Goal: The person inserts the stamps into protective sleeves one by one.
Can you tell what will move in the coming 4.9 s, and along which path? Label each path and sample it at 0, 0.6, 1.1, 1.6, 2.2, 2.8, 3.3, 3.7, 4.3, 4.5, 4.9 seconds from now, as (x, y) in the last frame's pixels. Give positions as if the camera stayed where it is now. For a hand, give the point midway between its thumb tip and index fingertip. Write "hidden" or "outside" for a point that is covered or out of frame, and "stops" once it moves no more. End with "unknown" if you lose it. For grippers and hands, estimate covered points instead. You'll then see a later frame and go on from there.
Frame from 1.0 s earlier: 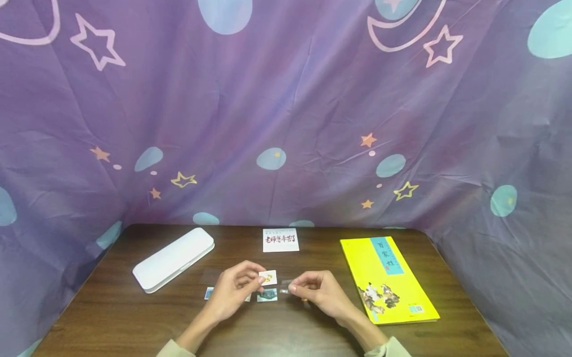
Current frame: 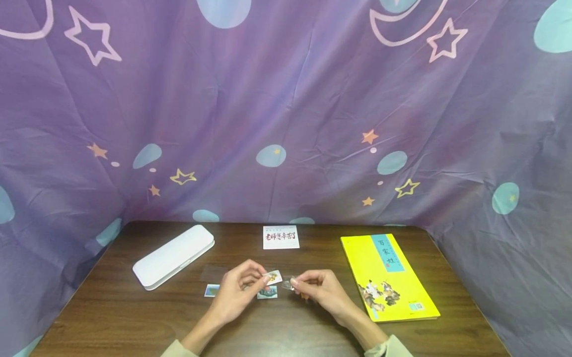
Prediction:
white stamp with yellow picture: (273, 278) (274, 277) (276, 282) (276, 284) (275, 286) (276, 287) (279, 287) (280, 287) stops
left hand: (277, 273) (277, 275) (280, 278) (281, 280) (281, 282) (282, 284) (283, 284) stops

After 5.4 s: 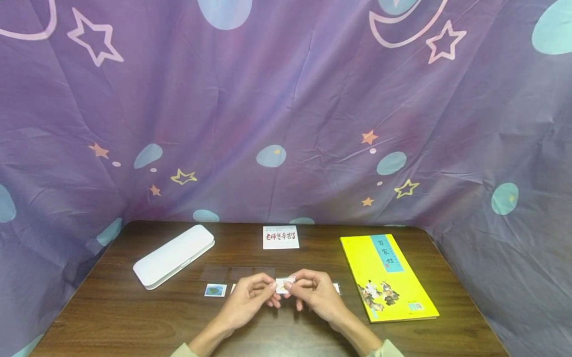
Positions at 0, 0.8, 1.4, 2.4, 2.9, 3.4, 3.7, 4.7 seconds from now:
teal landscape stamp: (271, 294) (271, 294) (271, 294) (269, 291) (273, 297) (271, 285) (269, 279) (265, 274)
left hand: (287, 285) (285, 284) (274, 287) (276, 286) (276, 288) (275, 281) (273, 274) (270, 268)
right hand: (295, 281) (293, 274) (293, 281) (297, 283) (297, 283) (293, 278) (282, 271) (279, 266)

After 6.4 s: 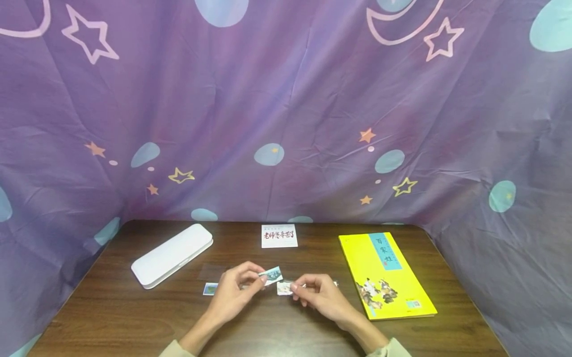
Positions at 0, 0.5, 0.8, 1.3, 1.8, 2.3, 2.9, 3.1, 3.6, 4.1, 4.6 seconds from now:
teal landscape stamp: (272, 276) (273, 278) (275, 281) (277, 283) (278, 284) (278, 285) (278, 286) (279, 288) (281, 290) (281, 292) (281, 296)
clear plastic sleeve: (289, 287) (288, 285) (288, 286) (288, 283) (289, 284) (289, 284) (287, 285) (287, 287) (284, 290) (283, 293) (283, 297)
left hand: (275, 273) (277, 276) (278, 278) (280, 281) (281, 284) (281, 283) (281, 284) (282, 286) (284, 287) (285, 289) (286, 292)

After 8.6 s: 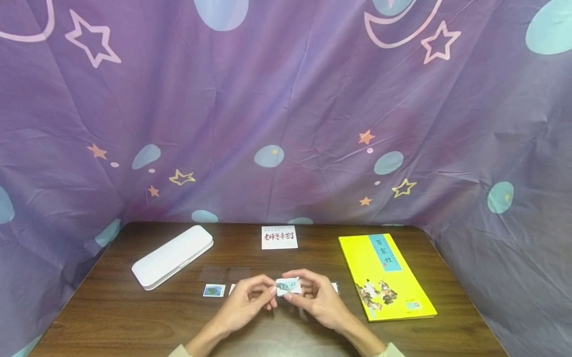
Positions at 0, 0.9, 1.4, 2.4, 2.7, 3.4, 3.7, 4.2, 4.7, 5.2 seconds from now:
teal landscape stamp: (288, 287) (288, 289) (288, 290) (259, 289) (259, 288) (259, 292) (260, 291) (262, 290) stops
clear plastic sleeve: (289, 287) (289, 289) (288, 290) (259, 288) (259, 288) (260, 291) (261, 291) stops
left hand: (287, 287) (287, 287) (287, 290) (258, 284) (251, 289) (251, 290) (251, 288) (252, 288) (251, 283) (250, 276)
right hand: (293, 284) (292, 288) (292, 288) (271, 280) (271, 280) (272, 284) (272, 286) (272, 285) (264, 274) (257, 267)

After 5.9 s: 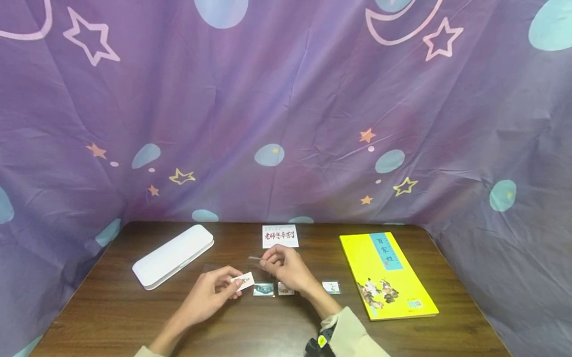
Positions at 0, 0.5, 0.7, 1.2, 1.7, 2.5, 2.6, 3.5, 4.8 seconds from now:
white stamp with brown figure: (244, 282) (251, 287) (254, 287) (259, 290) (260, 289) (262, 291) (262, 291) (264, 295) (266, 297)
clear plastic sleeve: (257, 262) (276, 281) (280, 285) (281, 297) stops
left hand: (253, 278) (260, 283) (264, 284) (268, 285) (269, 284) (271, 288) (271, 288) (273, 292) (275, 294)
right hand: (270, 262) (287, 282) (293, 287) (294, 296) (293, 298) (292, 292) stops

